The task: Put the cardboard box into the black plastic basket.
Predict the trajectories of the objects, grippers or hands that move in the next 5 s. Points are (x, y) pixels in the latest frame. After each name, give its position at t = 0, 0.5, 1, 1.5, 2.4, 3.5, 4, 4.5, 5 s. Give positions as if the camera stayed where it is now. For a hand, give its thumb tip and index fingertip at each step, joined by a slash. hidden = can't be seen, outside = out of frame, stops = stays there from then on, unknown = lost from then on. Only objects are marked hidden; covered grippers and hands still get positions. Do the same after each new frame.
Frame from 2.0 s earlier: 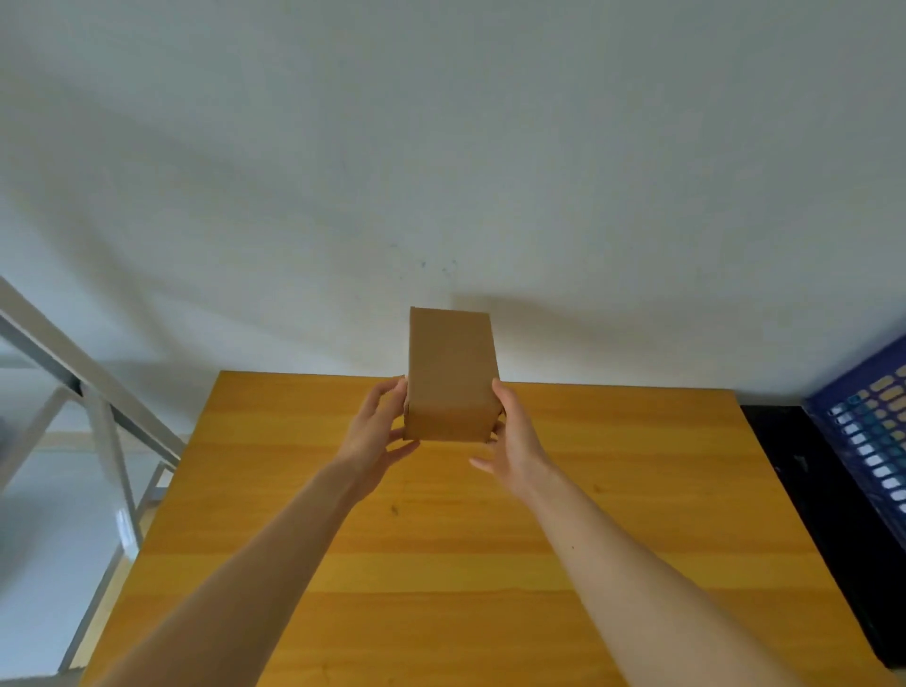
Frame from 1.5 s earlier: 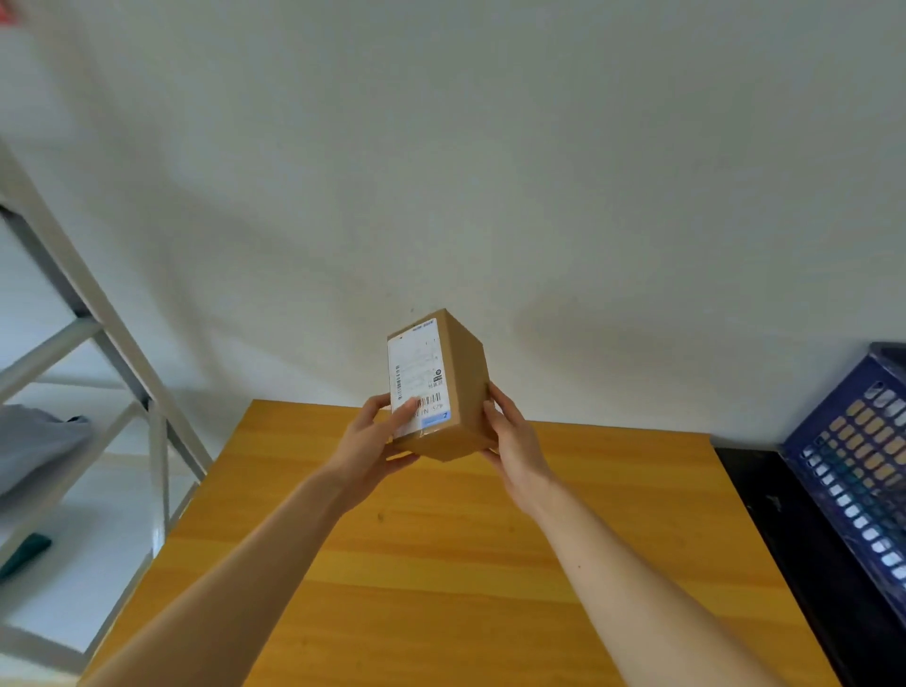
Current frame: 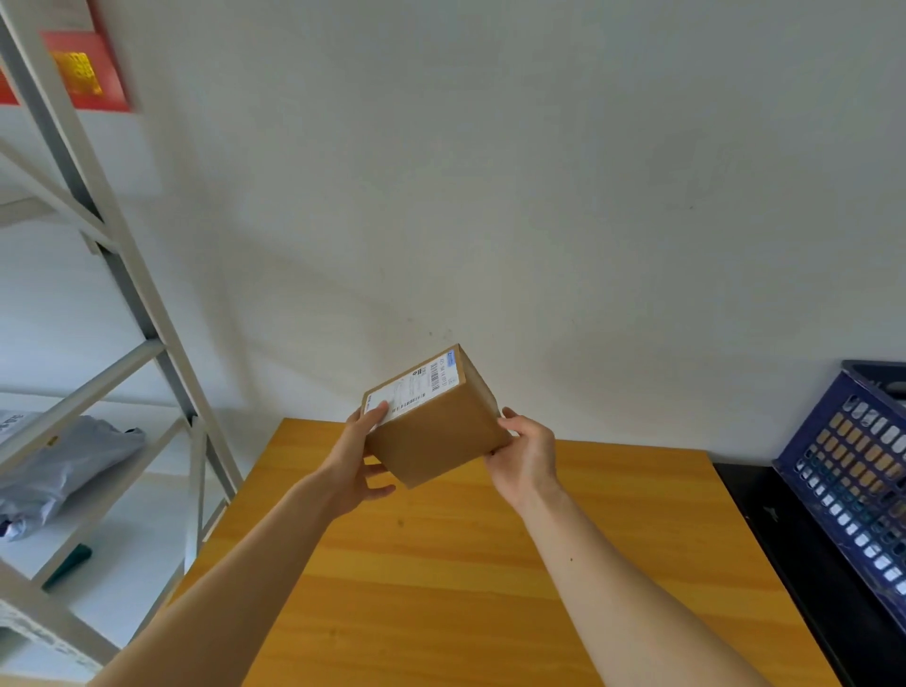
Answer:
tall cardboard box with white and blue label: (435, 416) (426, 397) (428, 409) (422, 418) (817, 616) outside outside outside outside
left hand: (385, 405)/(381, 412) (372, 387)/(366, 383) (412, 411)/(404, 387) (399, 428)/(396, 392) (783, 614)/(759, 550) outside outside outside outside
right hand: (493, 423)/(496, 411) (490, 386)/(489, 389) (438, 380)/(456, 362) (451, 410)/(452, 383) (849, 649)/(878, 604) outside outside outside outside

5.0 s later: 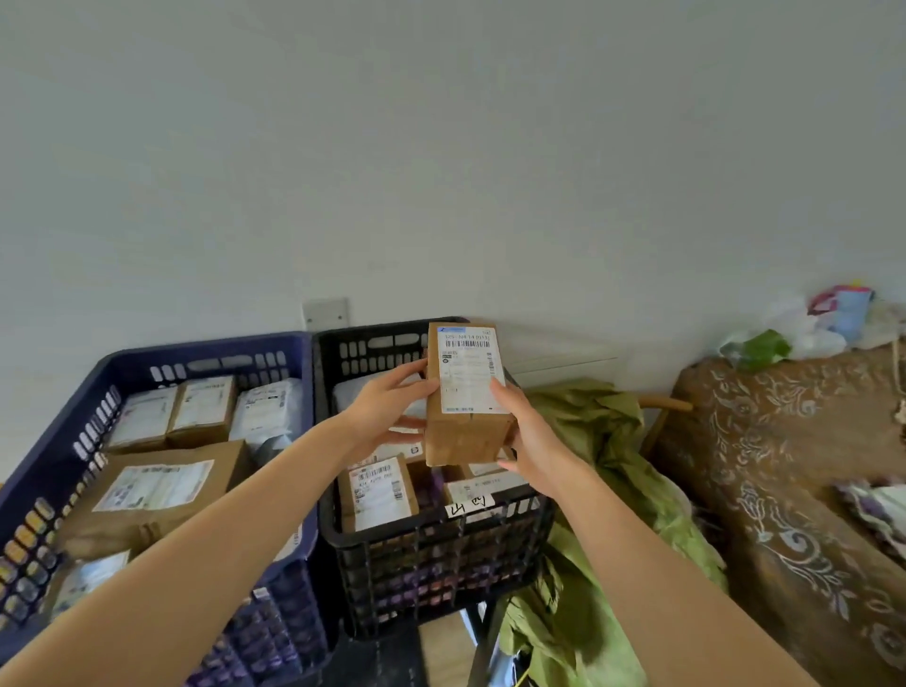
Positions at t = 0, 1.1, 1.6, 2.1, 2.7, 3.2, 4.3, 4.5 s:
tall cardboard box with white and blue label: (467, 392) (458, 384) (445, 405) (448, 403) (458, 393) (467, 372) (435, 403) (431, 408)
small cardboard parcel with white label: (395, 452) (395, 452) (395, 452) (388, 442) (390, 442) (399, 425) (370, 409) (370, 416)
left hand: (439, 381)/(430, 358) (439, 378)/(424, 368) (416, 384)/(411, 390) (417, 450)/(409, 415) (422, 465)/(419, 402) (419, 448)/(425, 386) (335, 433)/(414, 416) (335, 452)/(405, 417)
right hand: (482, 380)/(484, 380) (473, 368)/(463, 379) (461, 390)/(449, 403) (467, 385)/(456, 395) (478, 380)/(464, 386) (487, 354)/(474, 363) (450, 388)/(449, 398) (445, 392)/(442, 401)

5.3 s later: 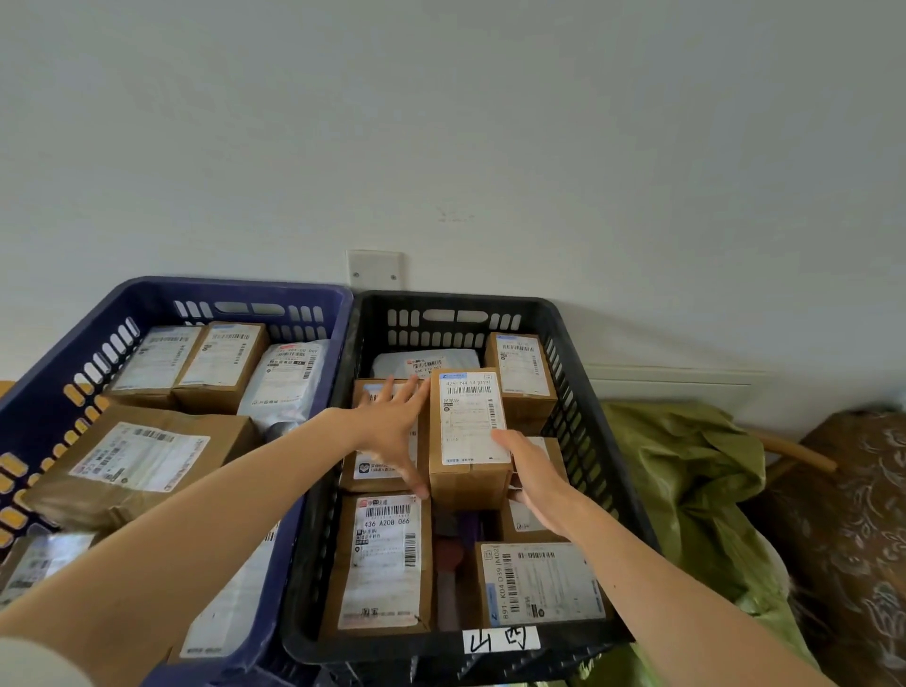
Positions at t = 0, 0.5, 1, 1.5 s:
tall cardboard box with white and blue label: (469, 436) (474, 445) (469, 447) (464, 463)
left hand: (423, 493)/(433, 371) (423, 495)/(461, 391) (403, 469)/(424, 381) (402, 475)/(421, 392)
right hand: (492, 429)/(484, 423) (496, 447)/(493, 426) (451, 451)/(475, 397) (447, 471)/(451, 423)

